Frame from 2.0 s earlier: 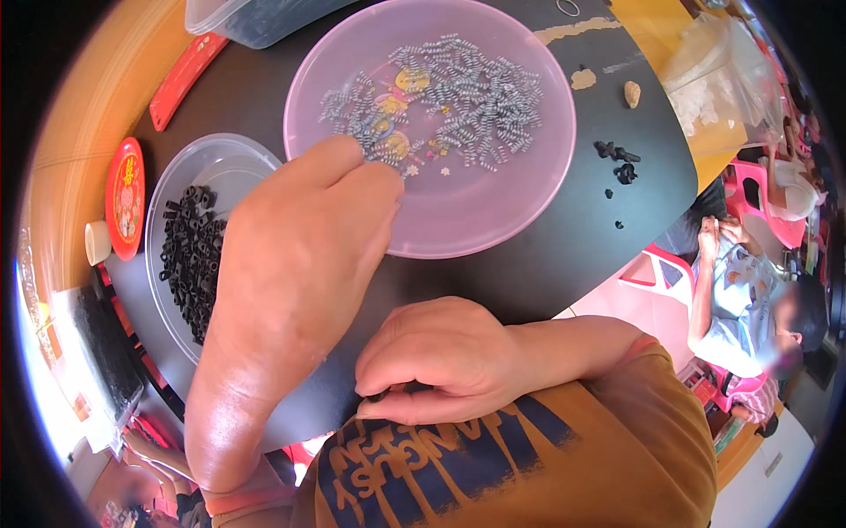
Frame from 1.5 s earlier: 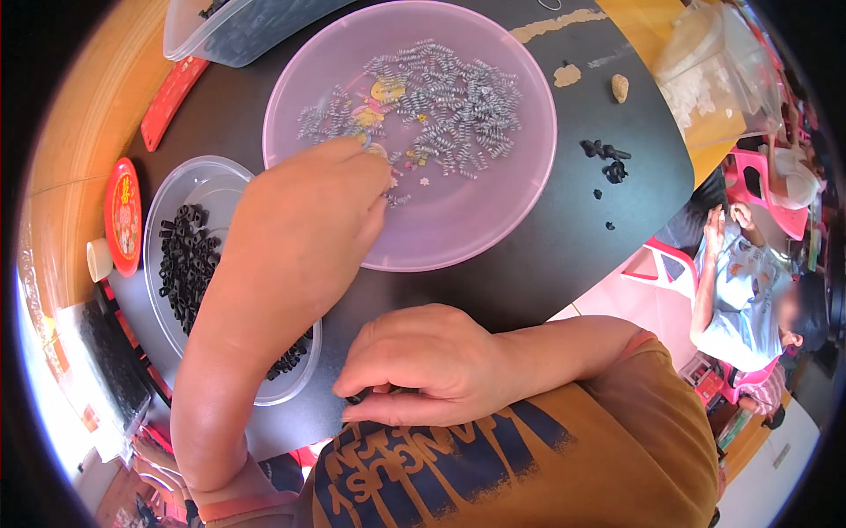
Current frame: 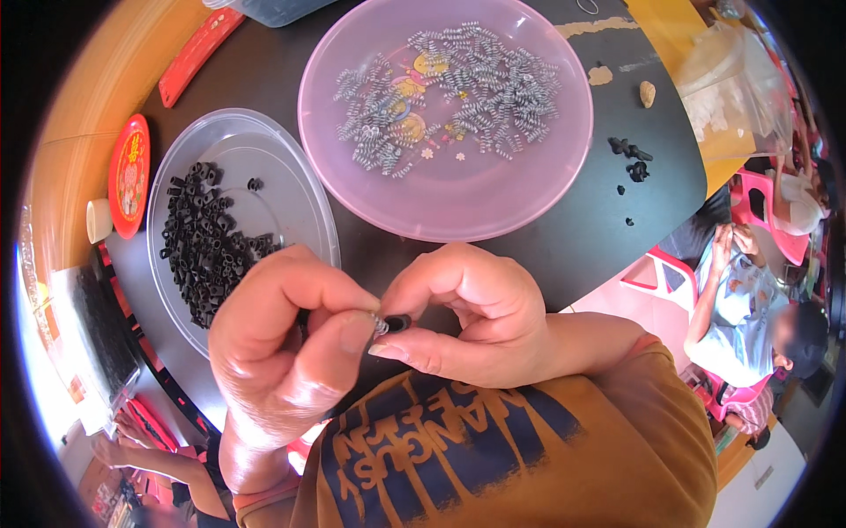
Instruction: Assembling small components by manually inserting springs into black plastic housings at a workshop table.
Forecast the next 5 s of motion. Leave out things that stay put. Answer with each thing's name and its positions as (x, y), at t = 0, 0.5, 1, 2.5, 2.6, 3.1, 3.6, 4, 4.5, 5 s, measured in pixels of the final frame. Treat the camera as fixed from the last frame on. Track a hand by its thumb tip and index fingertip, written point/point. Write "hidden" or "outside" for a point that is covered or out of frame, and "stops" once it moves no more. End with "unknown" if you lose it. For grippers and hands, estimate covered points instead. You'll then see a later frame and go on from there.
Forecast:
black plastic housing: (398, 322) (392, 350) (401, 336) (372, 350) (372, 351) (363, 354) (360, 360) (369, 356) (372, 358) (368, 369)
small silver spring: (379, 325) (380, 353) (401, 336) (372, 350) (372, 351) hidden hidden hidden hidden hidden
left hand: (364, 317)/(354, 306) (379, 361)/(364, 343) (320, 377)/(329, 332) (358, 358)/(341, 348) (356, 367)/(339, 357) (355, 369)/(340, 349) (343, 370)/(334, 351) (349, 365)/(336, 347) (358, 361)/(355, 354) (358, 378)/(344, 361)
right hand: (382, 351)/(390, 309) (393, 377)/(384, 344) (401, 355)/(389, 333) (372, 370)/(360, 347) (372, 374)/(360, 347) (371, 369)/(360, 349) (372, 373)/(362, 351) (377, 366)/(362, 339) (385, 364)/(382, 354) (385, 379)/(371, 377)

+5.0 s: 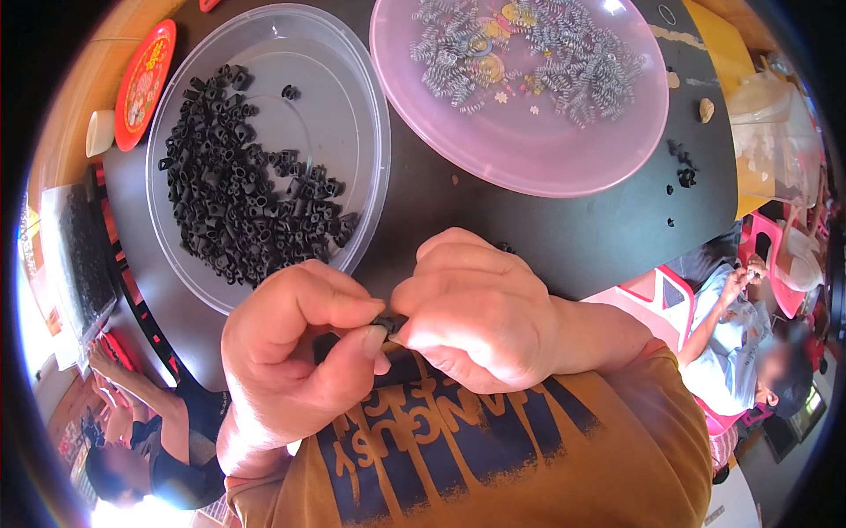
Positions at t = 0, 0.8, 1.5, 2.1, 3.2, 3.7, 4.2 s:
black plastic housing: (395, 323) (325, 126) outside hidden hidden hidden hidden
small black plastic cap: (382, 323) (316, 127) outside hidden hidden hidden hidden
left hand: (378, 334)/(367, 310) (395, 326)/(398, 289) outside (237, 180)/(241, 143) (286, 204)/(288, 179) (378, 312)/(378, 276) (343, 214)/(365, 164)
right hand: (409, 339)/(402, 333) (405, 315)/(413, 300) (413, 301)/(411, 258) (395, 337)/(392, 319) (386, 333)/(390, 315) (401, 326)/(382, 257) (407, 368)/(409, 334)

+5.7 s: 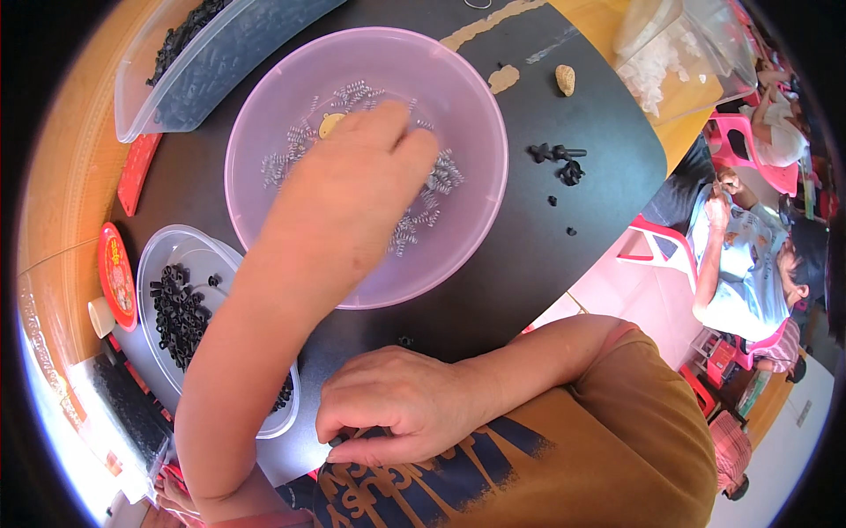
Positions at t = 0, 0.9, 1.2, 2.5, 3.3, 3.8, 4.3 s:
pink plastic bowl of springs: (368, 168) (368, 168) (368, 168) (368, 168) (368, 223) stops
black plastic housing: (337, 440) (334, 451) hidden (341, 440) (354, 475) (349, 467) (357, 477)
left hand: (392, 182)/(415, 146) (341, 201)/(350, 145) (335, 227)/(338, 147) (325, 223)/(348, 174) (365, 264)/(369, 240) (352, 212)/(354, 193) (322, 208)/(322, 187)

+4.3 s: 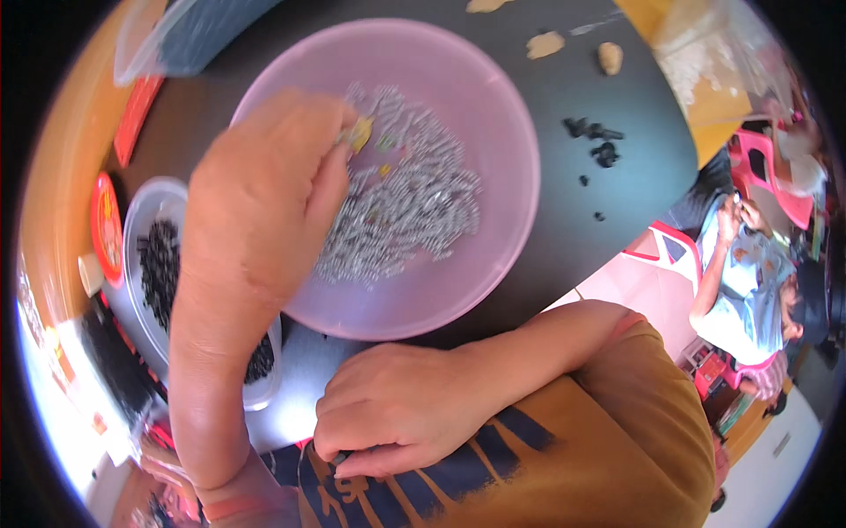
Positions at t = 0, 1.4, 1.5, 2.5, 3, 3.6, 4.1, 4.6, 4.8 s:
black plastic housing: (338, 458) (338, 452) (335, 448) (284, 416) (274, 413) (267, 409) (273, 416) (276, 414) (277, 410)
small silver spring: hidden (317, 265) (310, 264) (269, 414) hidden hidden (277, 413) hidden hidden
left hand: (331, 154)/(335, 131) (293, 263)/(297, 243) (284, 270)/(291, 250) (270, 425)/(253, 413) (285, 414)/(255, 415) (289, 399)/(257, 398) (297, 407)/(260, 403) (297, 405)/(267, 411) (289, 411)/(266, 406)
right hand: (352, 472)/(346, 451) (351, 470)/(341, 451) (346, 471)/(336, 451) (301, 426)/(281, 402) (293, 423)/(271, 407) (274, 409)/(256, 387) (284, 414)/(269, 393) (292, 415)/(269, 400) (295, 412)/(272, 393)

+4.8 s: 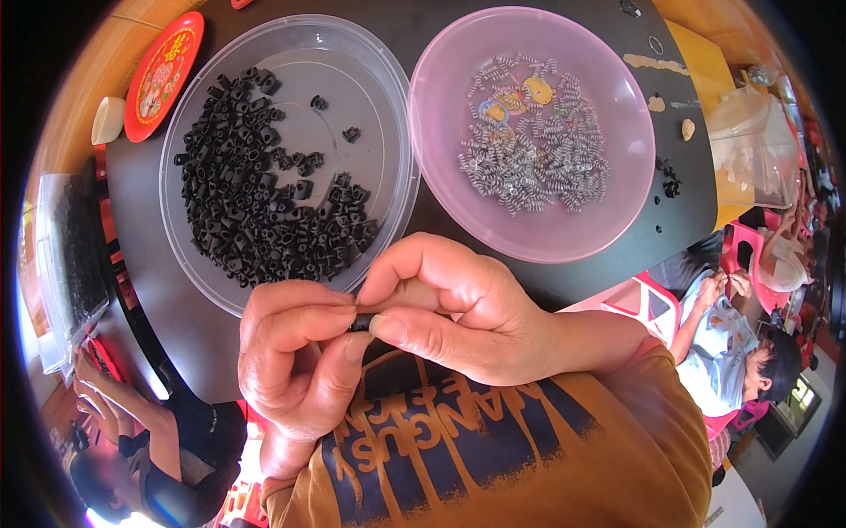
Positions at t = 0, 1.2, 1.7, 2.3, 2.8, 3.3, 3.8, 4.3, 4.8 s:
black plastic housing: (362, 322) (386, 330) (397, 319) (413, 305) (396, 321) (399, 321) (402, 329) (395, 322) (401, 322)
small silver spring: hidden (380, 332) (390, 321) (406, 306) (389, 323) (394, 322) hidden hidden hidden
small black plastic cap: (319, 103) (319, 103) hidden hidden hidden (365, 314) (384, 328) hidden hidden
left hand: (362, 333)/(339, 317) (353, 324)/(359, 293) (310, 103)/(313, 85) (377, 314)/(370, 283) (364, 327)/(368, 309) (362, 325)/(358, 300) (365, 336)/(370, 305) (360, 328)/(377, 304) (360, 341)/(385, 302)
right hand: (391, 328)/(361, 299) (391, 355)/(398, 327) (400, 338)/(395, 321) (414, 331)/(403, 315) (397, 344)/(394, 326) (406, 345)/(389, 325) (397, 353)/(408, 327) (396, 339)/(402, 309) (393, 344)/(413, 323)

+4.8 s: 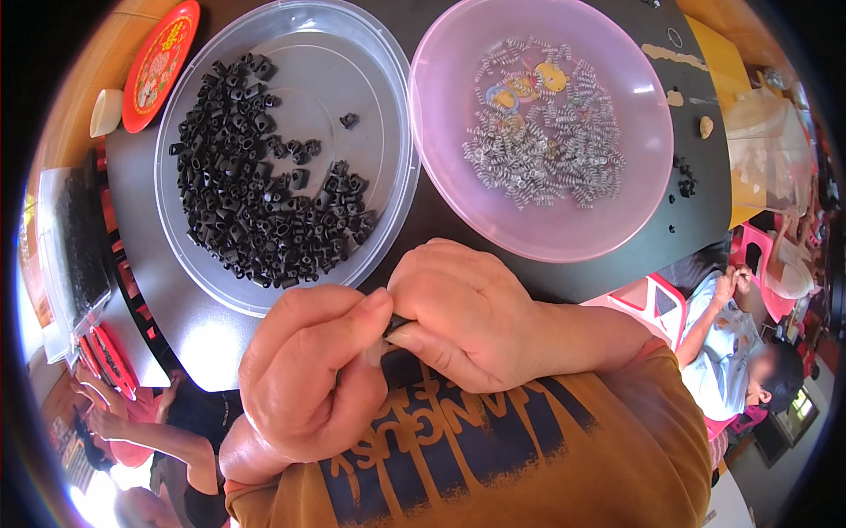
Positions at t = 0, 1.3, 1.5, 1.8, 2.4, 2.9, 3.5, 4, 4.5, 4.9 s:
black plastic housing: (398, 322) (375, 325) (371, 326) (377, 309) (388, 313) (407, 331) (398, 307) (415, 320) (424, 327) (422, 340)
small black plastic cap: hidden hidden hidden (382, 308) (395, 307) (389, 311) (386, 313) (396, 328) (405, 332) (399, 348)
left hand: (355, 340)/(381, 303) (386, 329)/(384, 299) (378, 321)/(376, 292) (375, 309)/(376, 271) (391, 319)/(379, 274) (399, 324)/(386, 309) (328, 336)/(315, 328) (335, 330)/(321, 323) (347, 335)/(328, 322) (345, 332)/(331, 319)
right hand: (389, 344)/(411, 323) (399, 317)/(377, 359) (392, 319)/(362, 352) (400, 298)/(370, 341) (408, 308)/(389, 352) (420, 323)/(382, 323) (400, 325)/(391, 321) (404, 340)/(398, 327) (407, 348)/(402, 330) (407, 357)/(398, 344)

